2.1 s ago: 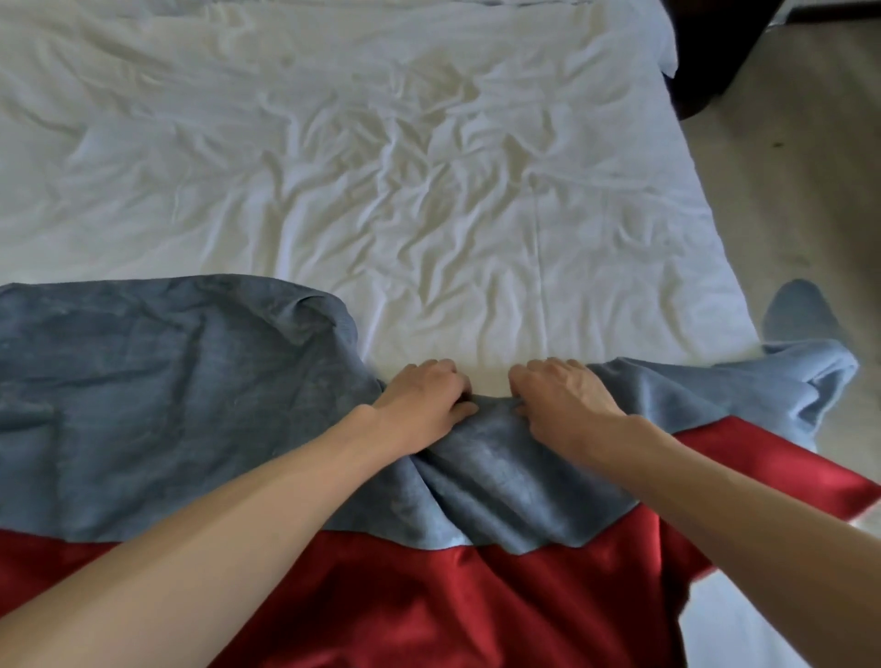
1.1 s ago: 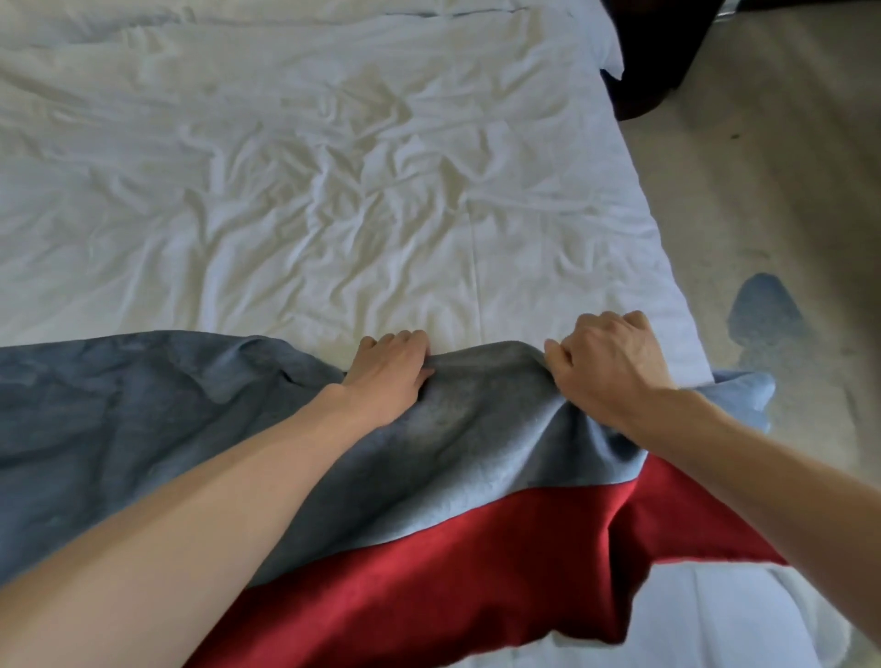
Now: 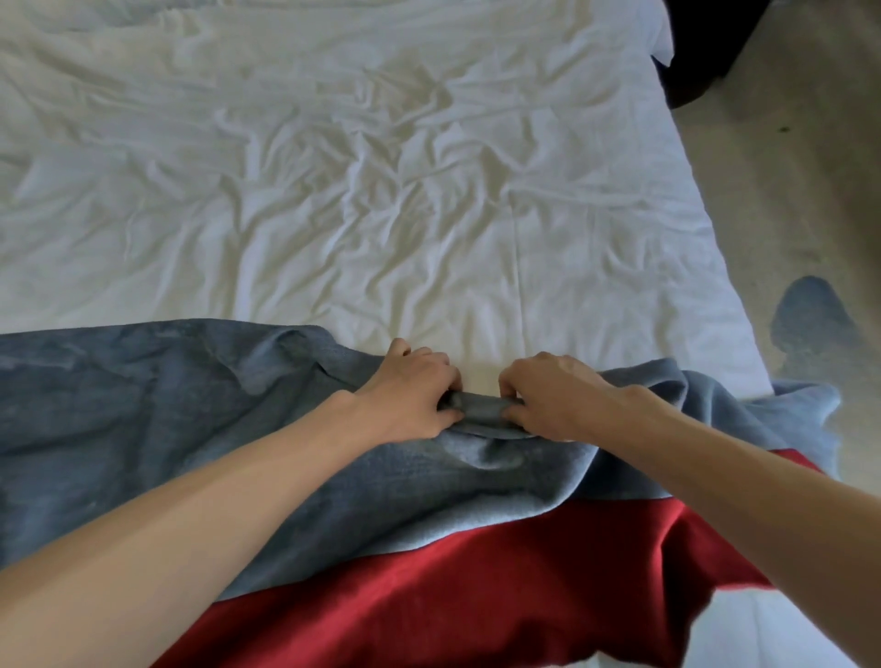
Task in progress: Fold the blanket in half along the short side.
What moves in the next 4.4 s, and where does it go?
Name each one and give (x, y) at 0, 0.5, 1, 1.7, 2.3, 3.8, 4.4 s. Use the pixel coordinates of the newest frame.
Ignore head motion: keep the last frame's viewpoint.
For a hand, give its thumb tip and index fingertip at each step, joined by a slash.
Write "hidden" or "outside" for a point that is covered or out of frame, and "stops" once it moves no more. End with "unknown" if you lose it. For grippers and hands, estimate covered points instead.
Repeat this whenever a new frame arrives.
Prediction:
gray and red blanket: (220, 461) (188, 421) (193, 441) (217, 477) (342, 598) outside outside
left hand: (467, 407)/(456, 394) (477, 271)/(470, 261) (442, 319)/(447, 317) (550, 372)/(557, 323) (775, 564)/(761, 522) outside outside
right hand: (505, 406)/(509, 406) (555, 260)/(550, 262) (514, 325)/(524, 315) (631, 337)/(637, 304) (847, 592)/(811, 529) outside outside

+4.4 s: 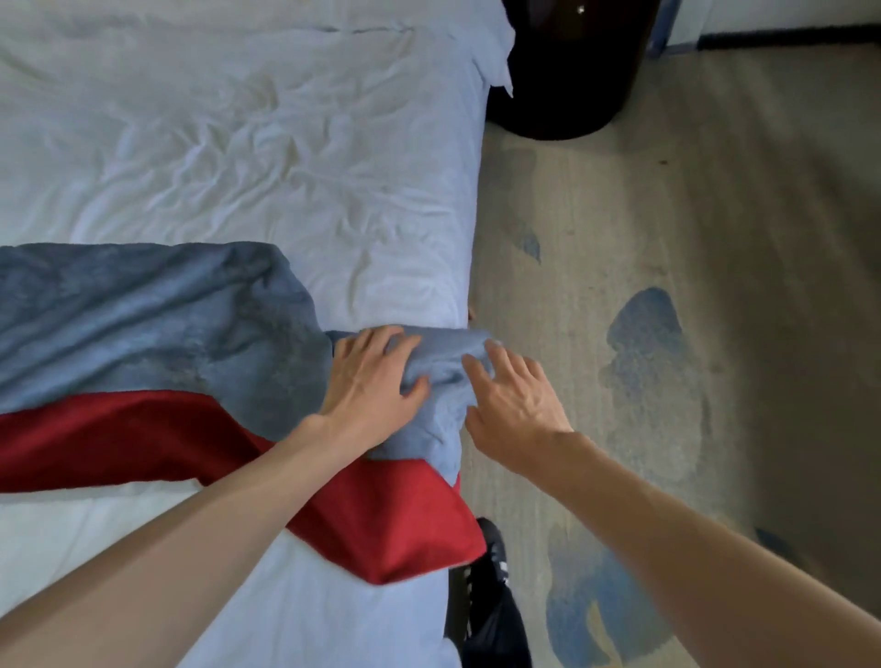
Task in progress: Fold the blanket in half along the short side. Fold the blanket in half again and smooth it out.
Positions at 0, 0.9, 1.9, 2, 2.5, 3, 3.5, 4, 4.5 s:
gray and red blanket: (55, 358) (9, 273) (120, 271) (135, 272) (127, 243) (124, 251) (110, 265) (113, 265) (109, 280)
left hand: (416, 379)/(409, 343) (337, 325)/(313, 306) (422, 310)/(394, 302) (423, 304)/(395, 298) (370, 250)/(338, 256) (347, 269)/(334, 270) (332, 271)/(324, 265) (362, 256)/(331, 251) (385, 284)/(342, 276)
right hand: (476, 401)/(466, 349) (352, 333)/(354, 338) (479, 293)/(478, 294) (469, 296)/(472, 294) (395, 266)/(394, 270) (370, 272)/(393, 278) (348, 268)/(364, 280) (357, 204)/(366, 211) (378, 230)/(375, 227)

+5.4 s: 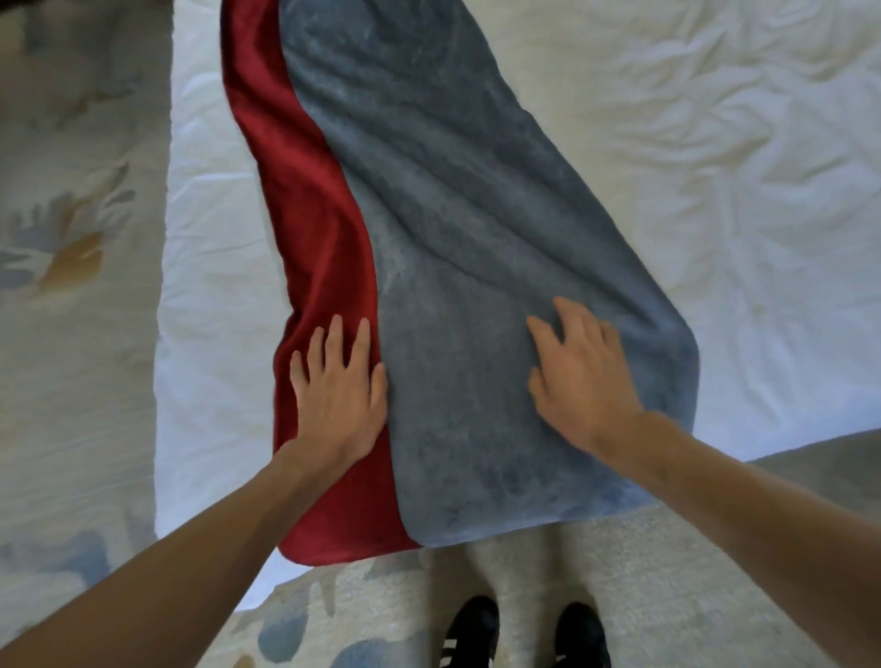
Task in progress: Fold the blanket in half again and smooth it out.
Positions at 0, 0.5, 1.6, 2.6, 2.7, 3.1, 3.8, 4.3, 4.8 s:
gray and red blanket: (385, 145) (399, 136) (374, 119) (380, 147) (381, 146) (380, 144) (366, 131) stops
left hand: (379, 361)/(362, 320) (273, 327)/(272, 332) (250, 428)/(214, 410) (255, 492)/(264, 516) (250, 496)/(263, 522) (255, 501)/(259, 524) (333, 476)/(300, 428) (389, 453)/(354, 390) (396, 437)/(360, 381)
right hand: (538, 369)/(538, 315) (368, 428)/(363, 372) (433, 422)/(439, 382) (621, 422)/(642, 415) (621, 425)/(646, 422) (621, 435)/(654, 438) (555, 436)/(574, 372) (504, 435)/(515, 367) (495, 416)/(513, 355)

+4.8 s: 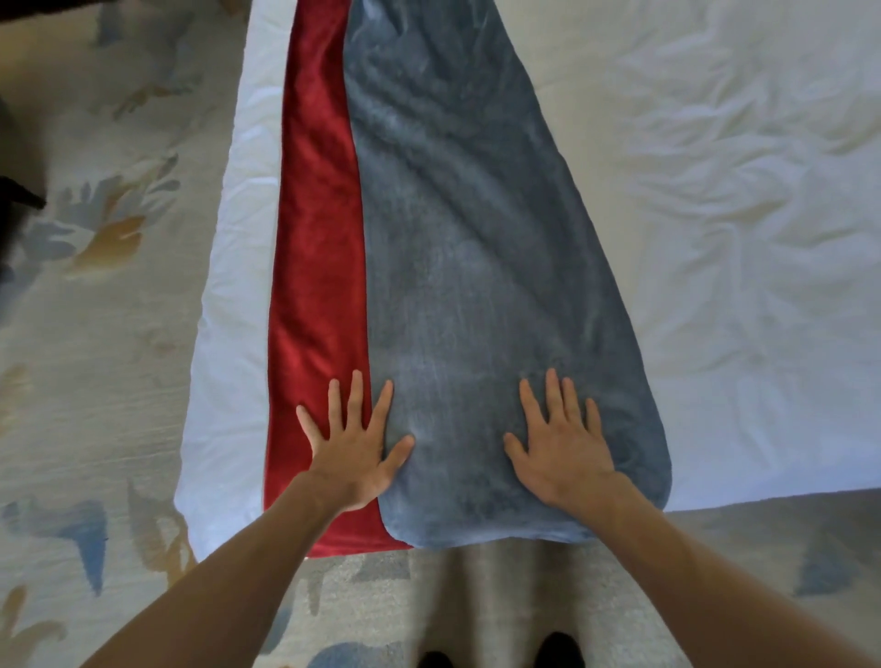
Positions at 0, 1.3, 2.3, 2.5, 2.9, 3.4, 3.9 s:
gray and red blanket: (420, 158) (420, 158) (434, 123) (434, 121) (440, 112) (426, 144) (419, 137)
left hand: (412, 435)/(384, 379) (451, 359)/(480, 319) (582, 259)/(572, 256) (561, 264)/(572, 252) (612, 244)/(614, 242) (544, 277)/(585, 248) (502, 258)/(510, 256)
right hand: (505, 428)/(528, 373) (474, 433)/(511, 406) (607, 293)/(594, 313) (582, 307)/(604, 305) (640, 282)/(628, 301) (548, 285)/(600, 288) (487, 306)/(507, 315)

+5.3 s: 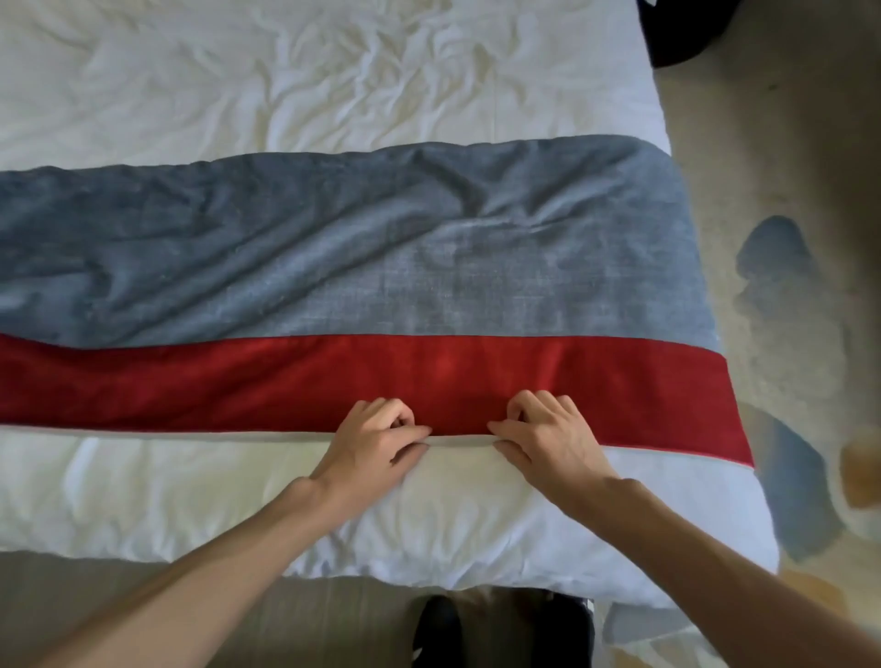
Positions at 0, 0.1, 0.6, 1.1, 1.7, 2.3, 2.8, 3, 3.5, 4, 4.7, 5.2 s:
gray and red blanket: (207, 296) (198, 292) (191, 299) (191, 299) (191, 299) (177, 302) (178, 301) (178, 301) (178, 301) (187, 301) (201, 295) (201, 295)
left hand: (422, 444)/(426, 435) (419, 442)/(424, 437) (422, 481)/(423, 427) (371, 450)/(380, 398) (203, 409)/(219, 353) (179, 456)/(170, 448) (183, 376)/(200, 333) (188, 319)/(196, 275) (192, 254)/(198, 215) (171, 164)/(185, 168) (179, 178)/(178, 150) (114, 258)/(115, 222)
right hand: (501, 442)/(495, 433) (505, 439)/(499, 443) (490, 509)/(500, 463) (447, 479)/(460, 418) (253, 453)/(259, 403) (235, 463)/(217, 462) (206, 407)/(213, 386) (222, 364)/(228, 335) (226, 284)/(231, 254) (239, 166)/(249, 165) (209, 202)/(224, 171) (122, 279)/(138, 242)

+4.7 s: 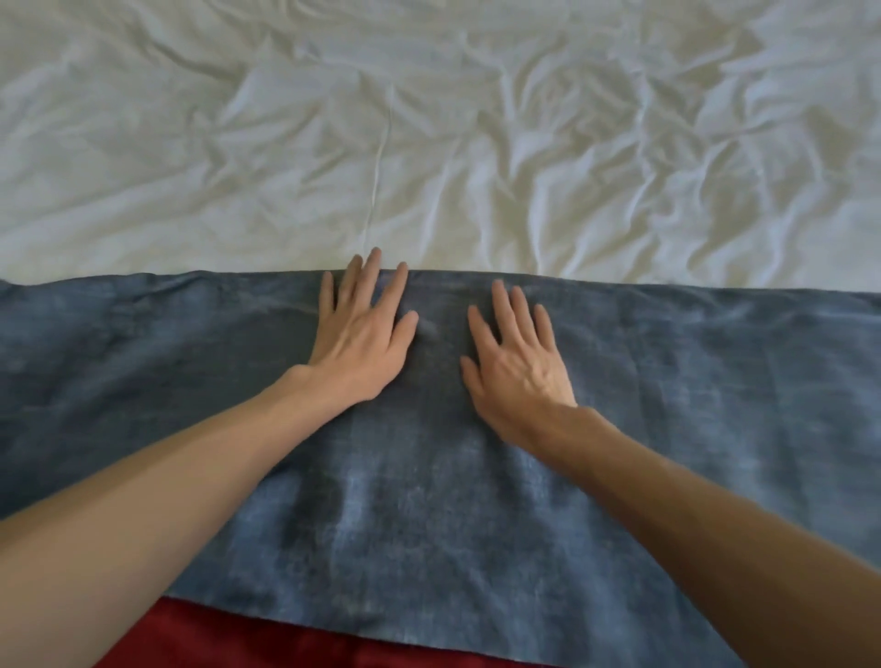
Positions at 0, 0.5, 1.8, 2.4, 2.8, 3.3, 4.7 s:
gray and red blanket: (440, 489) (440, 489) (396, 516) (401, 516) (411, 501) (411, 501) (368, 529)
left hand: (411, 310)/(399, 261) (329, 448)/(323, 383) outside outside (87, 661)/(111, 572) outside outside
right hand: (464, 353)/(476, 299) (366, 506)/(376, 433) outside outside outside outside outside

